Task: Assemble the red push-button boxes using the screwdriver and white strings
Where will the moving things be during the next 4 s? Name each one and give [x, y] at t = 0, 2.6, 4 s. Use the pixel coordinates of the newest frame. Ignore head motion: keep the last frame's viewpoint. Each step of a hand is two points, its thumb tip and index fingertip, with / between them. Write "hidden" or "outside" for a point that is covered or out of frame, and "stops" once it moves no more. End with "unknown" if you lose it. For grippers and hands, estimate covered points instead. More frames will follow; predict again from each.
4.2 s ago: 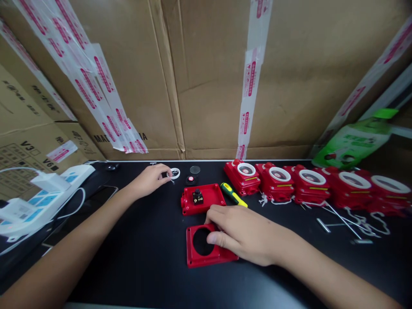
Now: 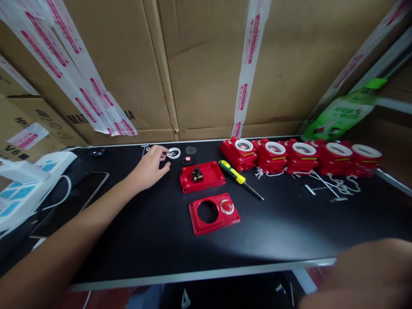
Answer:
left hand: [169, 163]/[169, 154] [167, 166]/[168, 165] [168, 167]/[173, 161]

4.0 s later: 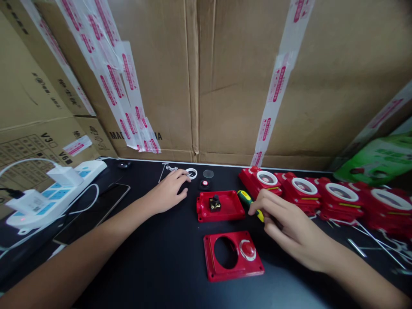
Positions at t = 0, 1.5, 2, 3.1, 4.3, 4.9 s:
red cover plate with round hole: [233, 255] [233, 255] [239, 272] [228, 244] [230, 248] [230, 213]
red box base with switch: [220, 206] [220, 206] [234, 214] [229, 207] [223, 208] [223, 208]
yellow-green screwdriver: [256, 211] [256, 211] [256, 211] [261, 214] [267, 212] [267, 212]
left hand: [186, 188]/[192, 183] [190, 190]/[194, 188] [236, 253]/[236, 237] [214, 238]/[214, 206] [213, 276]/[213, 252] [214, 219]/[216, 214]
right hand: [266, 218]/[253, 218] [258, 225]/[247, 225] [256, 215]/[248, 219] [260, 203]/[255, 201] [245, 280]/[241, 247] [247, 218]/[241, 212]

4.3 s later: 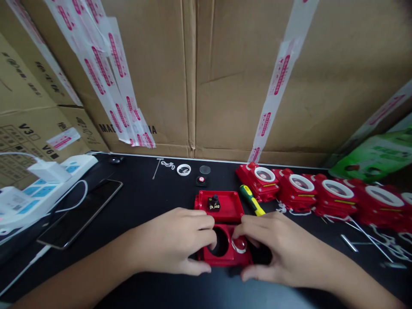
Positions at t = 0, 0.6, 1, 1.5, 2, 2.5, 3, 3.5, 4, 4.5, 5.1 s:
red cover plate with round hole: [225, 245] [227, 211] [223, 194] [221, 193] [227, 208] [232, 217] [229, 210] [224, 180] stops
red box base with switch: [219, 205] [219, 205] [222, 207] [221, 206] [226, 224] [227, 233] [225, 231] [221, 196] [226, 199] stops
yellow-green screwdriver: [258, 209] [258, 209] [258, 209] [258, 209] [258, 209] [258, 209] [258, 209] [258, 209] [258, 209] [260, 210] [260, 220]
left hand: [208, 275]/[208, 251] [209, 218]/[212, 212] [209, 202]/[213, 190] [205, 207]/[209, 182] [212, 232]/[213, 194] [208, 214]/[202, 202] [207, 222]/[212, 216] [195, 213]/[205, 211] [190, 208]/[199, 208] [155, 176]/[157, 172] [155, 176]/[149, 175]
right hand: [241, 279]/[237, 245] [244, 216]/[238, 210] [241, 194]/[233, 187] [237, 205]/[232, 185] [248, 229]/[234, 199] [242, 251]/[236, 192] [240, 231]/[225, 200] [231, 196]/[226, 172] [264, 201]/[255, 198] [257, 208]/[260, 203] [254, 215]/[250, 191]

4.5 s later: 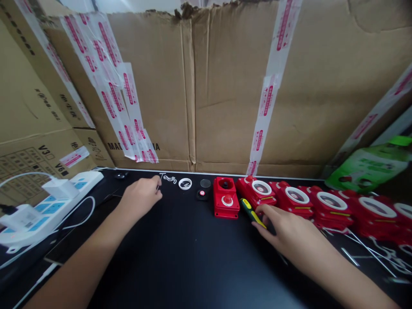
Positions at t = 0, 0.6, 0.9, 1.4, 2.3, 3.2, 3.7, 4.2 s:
yellow-green screwdriver: [259, 223] [261, 235] [262, 234] [248, 210] stops
red button box with white ring: [257, 191] [257, 191] [257, 191] [257, 191] [254, 191] [272, 175] [222, 253] [218, 255]
left hand: [158, 191]/[160, 187] [157, 191]/[152, 189] [154, 194]/[149, 198] [176, 200]/[180, 199] [209, 238]/[223, 241] [208, 240]/[220, 242] [213, 272]/[219, 225] [213, 291]/[218, 241]
right hand: [257, 222]/[259, 217] [254, 229]/[249, 205] [254, 228]/[249, 204] [272, 203]/[264, 199] [254, 200]/[266, 183] [275, 188]/[288, 163] [247, 283]/[229, 228] [231, 283]/[226, 233]

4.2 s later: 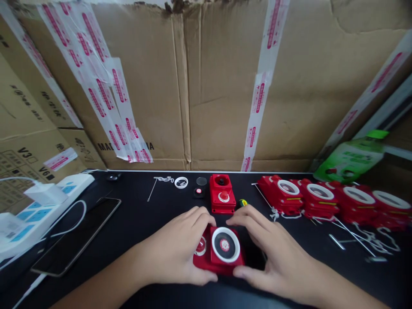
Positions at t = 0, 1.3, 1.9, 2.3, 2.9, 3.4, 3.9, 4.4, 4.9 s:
red button box with white ring: [218, 250] [218, 251] [218, 247] [220, 242] [219, 240] [217, 240] [212, 238] [206, 231] [207, 232]
left hand: [213, 285]/[216, 236] [210, 284]/[215, 239] [214, 279]/[217, 234] [217, 277]/[222, 225] [214, 271]/[221, 225] [212, 265]/[218, 223] [202, 255]/[218, 214] [194, 245]/[210, 220] [197, 246]/[213, 221]
right hand: [232, 275]/[225, 228] [225, 267]/[217, 226] [225, 256]/[222, 220] [226, 253]/[222, 217] [230, 250]/[223, 216] [220, 247]/[221, 218] [251, 212]/[262, 223] [258, 204]/[254, 206] [277, 207]/[270, 209]

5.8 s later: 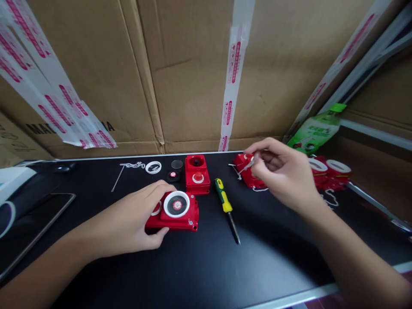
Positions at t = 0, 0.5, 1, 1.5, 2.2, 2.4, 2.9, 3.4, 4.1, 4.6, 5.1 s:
red button box with white ring: [173, 211] [170, 207] [173, 208] [169, 203] stops
small metal hammer with white string: [247, 167] [246, 201] [206, 240] [203, 238] [198, 219] [197, 221] [190, 228] [192, 227] [195, 228] [195, 217] [192, 228]
left hand: [162, 226]/[179, 199] [160, 222]/[177, 187] [175, 231]/[193, 207] [190, 252]/[205, 237] [181, 228]/[183, 236] [180, 230]/[182, 236] [184, 226]/[190, 230] [184, 230]/[190, 233] [185, 230]/[188, 235] [177, 234]/[181, 239] [180, 229]/[172, 241]
right hand: [252, 160]/[246, 156] [259, 169]/[258, 165] [230, 245]/[223, 227] [216, 238]/[214, 239] [208, 221]/[201, 224] [207, 223]/[200, 226] [199, 228]/[196, 231] [197, 231]/[196, 227] [222, 191]/[224, 193] [224, 171]/[223, 173] [210, 207]/[204, 194]

